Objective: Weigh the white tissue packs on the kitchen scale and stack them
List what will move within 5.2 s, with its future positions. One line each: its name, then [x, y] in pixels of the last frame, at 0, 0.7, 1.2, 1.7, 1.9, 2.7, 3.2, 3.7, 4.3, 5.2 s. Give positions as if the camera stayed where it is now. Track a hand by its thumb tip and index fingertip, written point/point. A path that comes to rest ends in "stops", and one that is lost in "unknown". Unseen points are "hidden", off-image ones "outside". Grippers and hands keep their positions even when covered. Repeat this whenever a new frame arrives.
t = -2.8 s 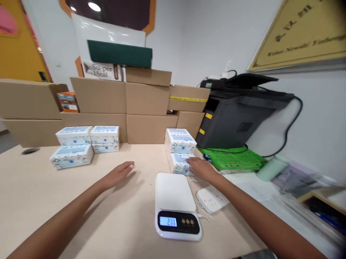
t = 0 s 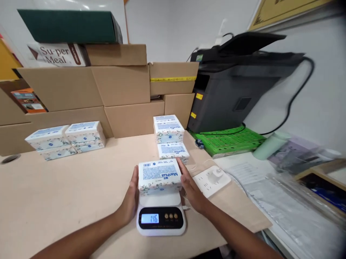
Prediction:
white Manhua tissue pack: [159, 176] [160, 177] [161, 177] [161, 178] [158, 178] [169, 147] [174, 145] stops
white Manhua tissue pack: [85, 132] [85, 132] [85, 132] [85, 132] [85, 132] [85, 132] [85, 132] [88, 139] [85, 140] [164, 170]
left hand: [132, 179]/[139, 163] [131, 175]/[145, 164] [131, 175]/[144, 164] [132, 178]/[141, 165] [130, 186]/[140, 164] unknown
right hand: [180, 173]/[176, 155] [179, 180]/[181, 158] [192, 172]/[189, 157] [187, 180]/[186, 160] [179, 194]/[175, 160] [174, 150]/[174, 138] [111, 142]/[119, 136] [101, 132]/[104, 133] [87, 123]/[81, 134] [196, 219]/[191, 159]

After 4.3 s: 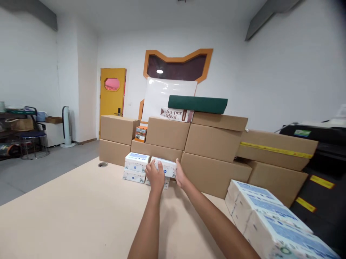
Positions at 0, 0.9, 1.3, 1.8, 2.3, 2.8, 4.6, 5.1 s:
white Manhua tissue pack: [164, 168] outside outside outside outside outside hidden outside
left hand: [158, 162]/[155, 160] [288, 251]/[265, 216] unknown

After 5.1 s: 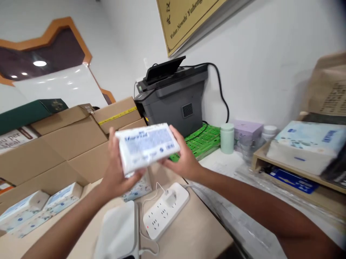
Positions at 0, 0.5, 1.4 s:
white Manhua tissue pack: [148, 147] [152, 142] [152, 153]
left hand: [145, 157]/[120, 121] [150, 150]/[144, 134] [145, 146]/[138, 143]
right hand: [156, 160]/[168, 125] [158, 147]/[158, 134] [154, 155]/[153, 147]

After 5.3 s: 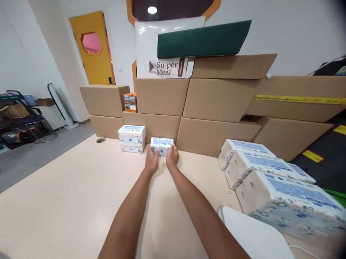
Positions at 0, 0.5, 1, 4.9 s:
white Manhua tissue pack: [162, 146] [160, 138] hidden [288, 242]
left hand: [158, 148]/[155, 143] [156, 134]/[150, 129] unknown
right hand: [173, 143]/[170, 143] [174, 125]/[168, 127] unknown

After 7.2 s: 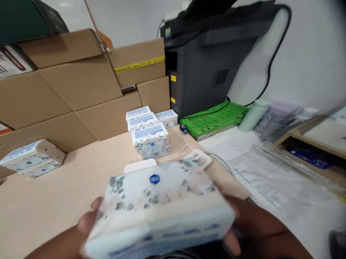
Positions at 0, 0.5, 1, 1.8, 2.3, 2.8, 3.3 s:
white Manhua tissue pack: hidden [184, 106] [172, 104] [160, 111] [163, 113] stops

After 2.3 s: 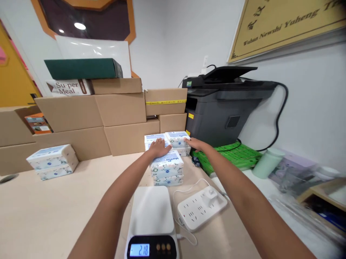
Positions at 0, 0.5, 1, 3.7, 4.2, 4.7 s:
white Manhua tissue pack: [51, 157] [51, 157] [51, 157] [101, 208] [144, 209] [149, 201]

